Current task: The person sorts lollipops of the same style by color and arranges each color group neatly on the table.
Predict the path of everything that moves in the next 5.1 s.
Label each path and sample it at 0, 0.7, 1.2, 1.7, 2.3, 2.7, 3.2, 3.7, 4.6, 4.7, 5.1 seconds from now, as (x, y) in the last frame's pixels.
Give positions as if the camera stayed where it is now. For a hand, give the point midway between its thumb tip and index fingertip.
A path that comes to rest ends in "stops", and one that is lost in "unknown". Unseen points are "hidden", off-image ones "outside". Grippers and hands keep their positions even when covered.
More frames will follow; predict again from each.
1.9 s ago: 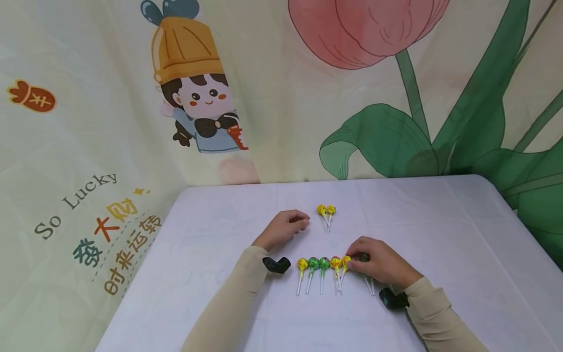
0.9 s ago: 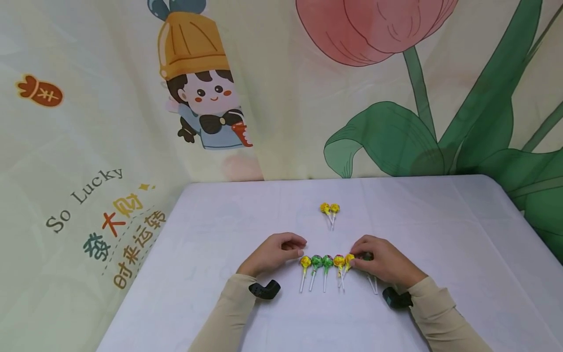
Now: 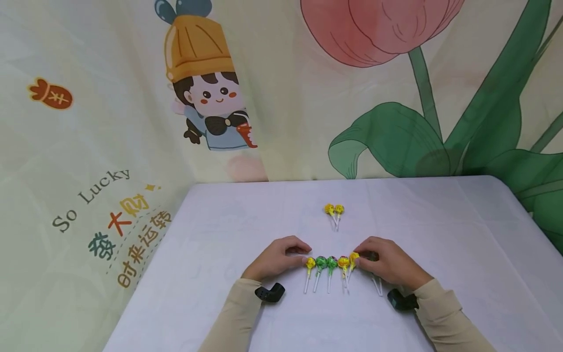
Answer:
yellow lollipop: (353, 263) (356, 257) (359, 251) (362, 245) (365, 239) (365, 238) (367, 238) (366, 236) (367, 225) (366, 223) (367, 218)
right hand: (338, 255) (340, 248) (344, 242) (348, 236) (349, 229) (351, 228) (352, 228) (352, 226) (352, 214) (352, 213) (352, 208)

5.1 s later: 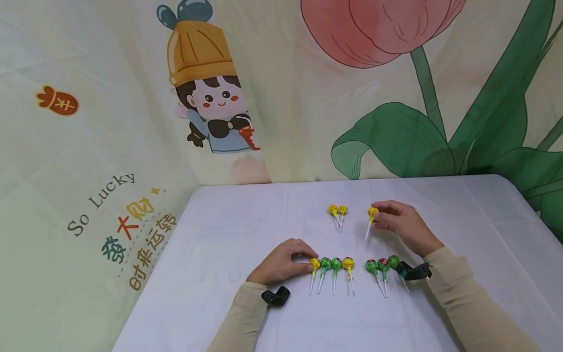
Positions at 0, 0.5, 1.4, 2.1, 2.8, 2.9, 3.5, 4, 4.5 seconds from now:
yellow lollipop: (371, 219) (366, 216) (360, 215) (355, 213) stops
right hand: (356, 209) (351, 207) (346, 206) (341, 205) stops

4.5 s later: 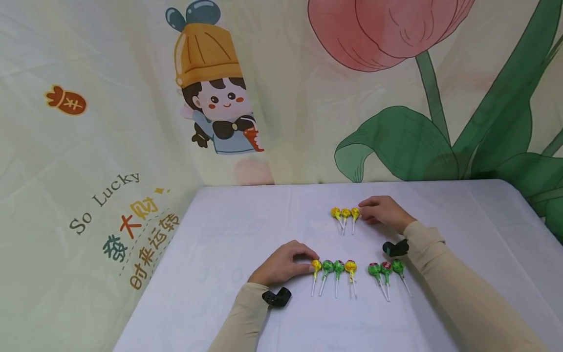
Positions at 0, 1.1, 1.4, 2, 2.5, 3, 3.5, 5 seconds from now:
yellow lollipop: (316, 272) (316, 270) (316, 270) (315, 270) (314, 263) (314, 260) (313, 257) (314, 236)
left hand: (302, 262) (302, 261) (301, 260) (301, 258) (300, 253) (298, 249) (297, 246) (298, 227)
right hand: (343, 207) (348, 211) (347, 215) (345, 233) (340, 244) (339, 252) (338, 255) (335, 256)

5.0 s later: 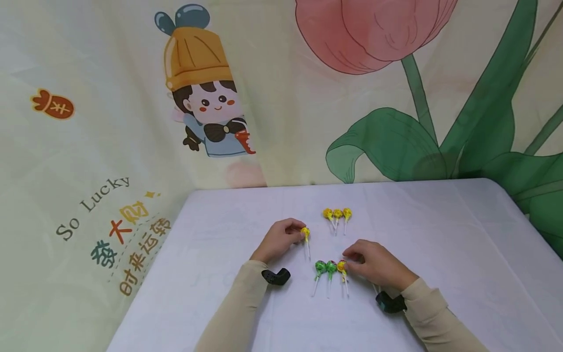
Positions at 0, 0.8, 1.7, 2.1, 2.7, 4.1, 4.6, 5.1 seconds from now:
yellow lollipop: (306, 239) (311, 229) (315, 221) stops
yellow lollipop with red marking: (343, 273) (343, 273) (343, 273) (343, 272) (344, 272) (346, 265) stops
left hand: (290, 230) (295, 221) (300, 213) (301, 212) (303, 212) (303, 211) (301, 211) (298, 211)

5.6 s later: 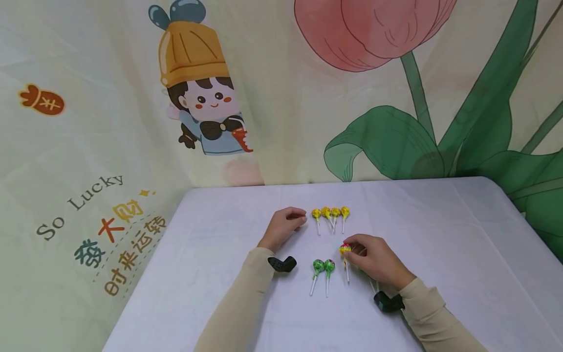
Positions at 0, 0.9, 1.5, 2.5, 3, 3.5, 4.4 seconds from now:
yellow lollipop with red marking: (346, 257) (347, 255) (349, 252) (357, 247) (358, 246) (358, 246) (362, 245)
left hand: (292, 215) (290, 229) (294, 243) (296, 253) (298, 259) stops
right hand: (327, 249) (328, 246) (332, 244) (340, 237) (340, 237) (341, 236) (346, 235)

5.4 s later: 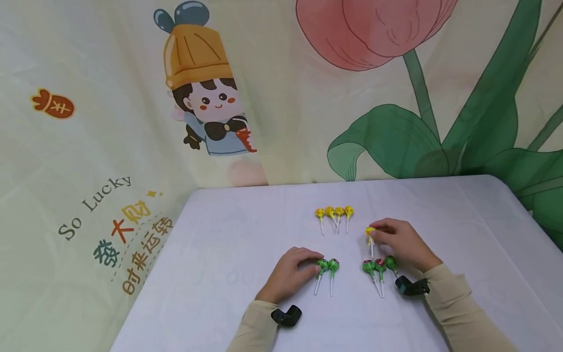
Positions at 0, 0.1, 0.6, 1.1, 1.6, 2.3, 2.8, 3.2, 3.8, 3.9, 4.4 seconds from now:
yellow lollipop with red marking: (370, 238) (371, 236) (370, 227) (370, 221) (370, 216) (365, 213) (363, 213) (361, 213) stops
right hand: (353, 229) (353, 228) (352, 218) (351, 213) (353, 208) (349, 205) (348, 204) (346, 204) stops

